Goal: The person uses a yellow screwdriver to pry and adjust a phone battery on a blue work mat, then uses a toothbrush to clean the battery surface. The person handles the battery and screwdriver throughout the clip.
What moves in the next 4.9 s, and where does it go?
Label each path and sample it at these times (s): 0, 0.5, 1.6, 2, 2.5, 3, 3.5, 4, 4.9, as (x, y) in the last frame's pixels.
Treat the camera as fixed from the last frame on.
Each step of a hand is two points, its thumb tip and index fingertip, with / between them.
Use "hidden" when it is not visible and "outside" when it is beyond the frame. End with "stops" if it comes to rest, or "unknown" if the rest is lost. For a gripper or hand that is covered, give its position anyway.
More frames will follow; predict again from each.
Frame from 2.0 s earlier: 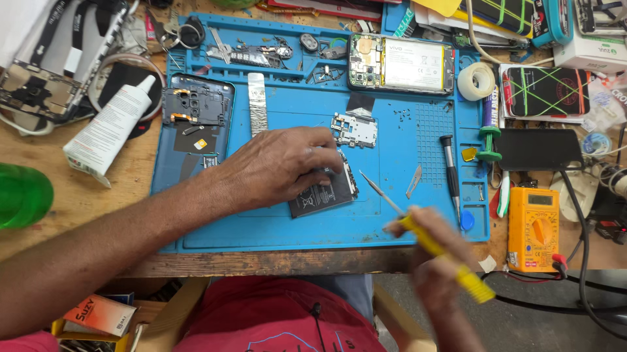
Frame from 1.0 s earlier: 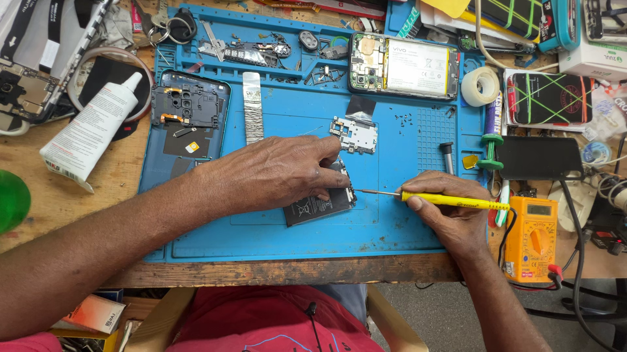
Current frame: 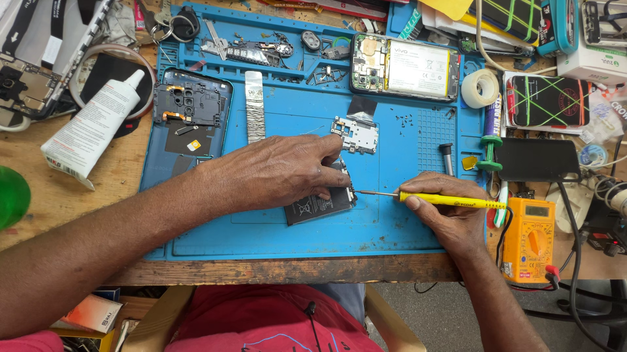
black phone battery: (318, 196) (318, 196) (317, 194) (321, 192) (327, 187) (328, 200) (326, 151) (320, 135) (373, 199)
yellow screwdriver-like soldering tool: (436, 199) (437, 198) (440, 196) (486, 236) (469, 272) (483, 290) outside (626, 279) outside
left hand: (328, 197)/(347, 186) (327, 199)/(347, 188) (325, 197)/(348, 187) (328, 171)/(331, 162) (332, 164)/(328, 160) (346, 169)/(346, 165) (337, 113)/(341, 108) (326, 107)/(326, 103) (380, 167)/(376, 160)
right hand: (407, 199)/(406, 189) (408, 199)/(407, 189) (412, 196)/(409, 186) (470, 220)/(467, 206) (455, 239)/(458, 223) (491, 286)/(497, 249) outside outside outside

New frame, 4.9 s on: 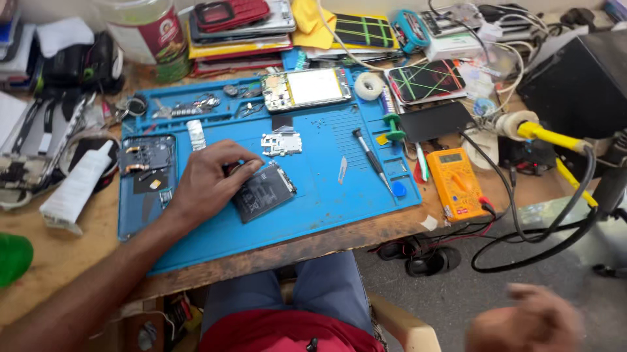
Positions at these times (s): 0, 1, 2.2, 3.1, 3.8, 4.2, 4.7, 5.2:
black phone battery: (263, 193) (233, 192) (233, 194) stops
small metal scalpel blade: (342, 170) hidden (288, 178) (279, 185) (276, 185) stops
left hand: (255, 166)/(255, 163) (250, 159)/(252, 156) (248, 179)/(246, 171) (248, 182)/(244, 180) (248, 183)/(245, 180) (250, 187)/(247, 183) (251, 191)/(251, 186) (248, 180)/(242, 179)
right hand: (495, 281)/(508, 264) (326, 169)/(315, 147) (285, 178)/(274, 166) (278, 186)/(269, 178) stops

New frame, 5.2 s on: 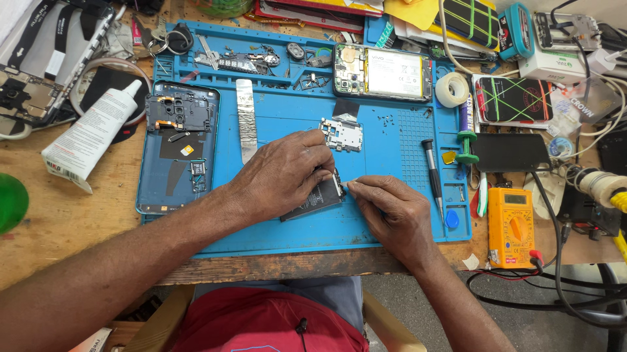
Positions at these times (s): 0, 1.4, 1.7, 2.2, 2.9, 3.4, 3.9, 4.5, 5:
black phone battery: (311, 195) (312, 193) (312, 192) (310, 194) (325, 189) (351, 183) (322, 161) stops
small metal scalpel blade: (347, 184) (346, 184) (346, 184) (354, 178) (382, 173) stops
left hand: (329, 179)/(321, 175) (332, 192)/(329, 188) (333, 194)/(329, 189) (330, 182)/(325, 179) (329, 223)/(310, 176) (366, 177)/(356, 159) (323, 137)/(325, 127) (317, 129)/(318, 122) (324, 130)/(325, 123)
right hand: (357, 196)/(351, 185) (355, 201)/(349, 187) (354, 202)/(347, 187) (362, 193)/(356, 178) (381, 212)/(386, 194) (381, 184)/(394, 147) (354, 146)/(351, 127) (352, 133)/(346, 129) (355, 127)/(348, 119)

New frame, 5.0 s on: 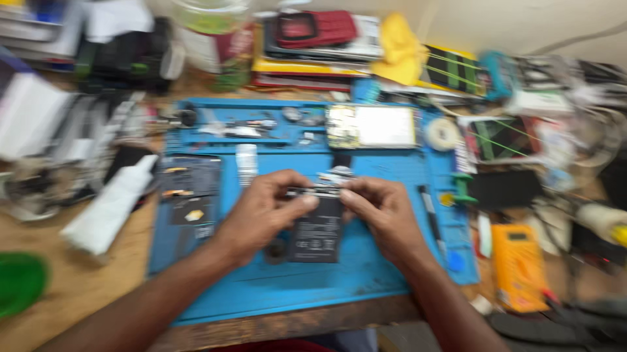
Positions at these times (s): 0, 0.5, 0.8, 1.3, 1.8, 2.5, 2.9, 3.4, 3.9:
black phone battery: (316, 227) (322, 237) (321, 258) (341, 252) (338, 256) (332, 257) (331, 257) (333, 259) (348, 253)
green and white toothbrush: (484, 235) (484, 235) (484, 235) (512, 219) (413, 295) (386, 299) (374, 295) (389, 285) (422, 218)
left hand: (313, 202)/(314, 193) (335, 211)/(329, 200) (355, 248)/(349, 216) (354, 273)/(367, 227) (334, 287)/(355, 250) (330, 286)/(353, 245) (330, 289)/(351, 244) (330, 287)/(352, 232) (361, 251)/(362, 217)
right hand: (342, 195)/(336, 187) (507, 205)/(508, 193) (514, 229)/(512, 216) (524, 242)/(521, 213) (436, 349)/(434, 310) (406, 346)/(398, 306) (419, 344)/(405, 307) (419, 335)/(412, 300) (408, 262)/(415, 235)

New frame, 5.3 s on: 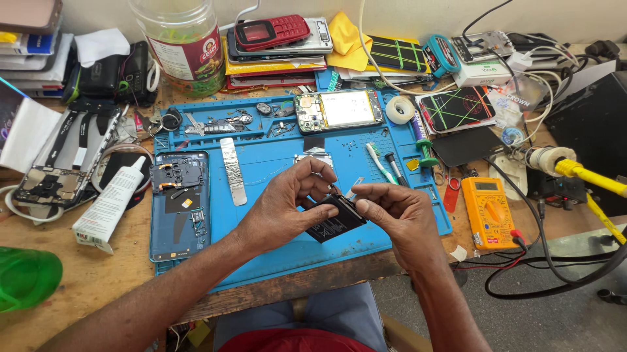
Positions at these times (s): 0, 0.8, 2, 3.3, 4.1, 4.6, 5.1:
black phone battery: (331, 217) (324, 224) (325, 216) (323, 221) (323, 226) stops
left hand: (335, 211)/(332, 184) (333, 210)/(328, 185) (335, 204)/(325, 183) (333, 208)/(332, 198) stops
right hand: (359, 207)/(355, 192) (352, 211)/(349, 191) (354, 206)/(352, 204) (346, 199)/(340, 201) (349, 209)/(346, 196) (349, 212)/(350, 201) (364, 226)/(363, 213)

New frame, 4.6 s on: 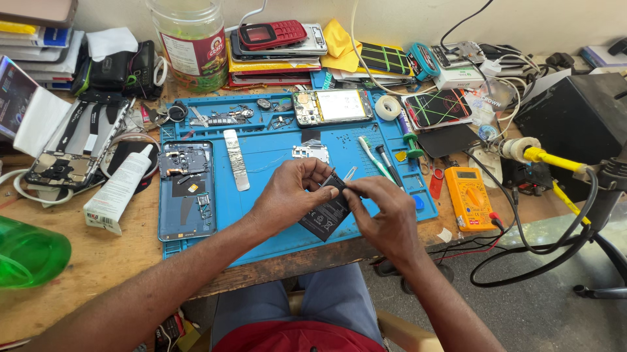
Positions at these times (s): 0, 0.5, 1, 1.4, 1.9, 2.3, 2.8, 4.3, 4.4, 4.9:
right hand: (349, 191)/(350, 181) (362, 203)/(362, 190) (357, 197)/(363, 190) (362, 189)/(361, 182) (349, 193)/(351, 184) (351, 200)/(349, 188) (348, 190)/(345, 182) (345, 189)/(341, 183) (345, 189)/(340, 180) (350, 191)/(346, 183)

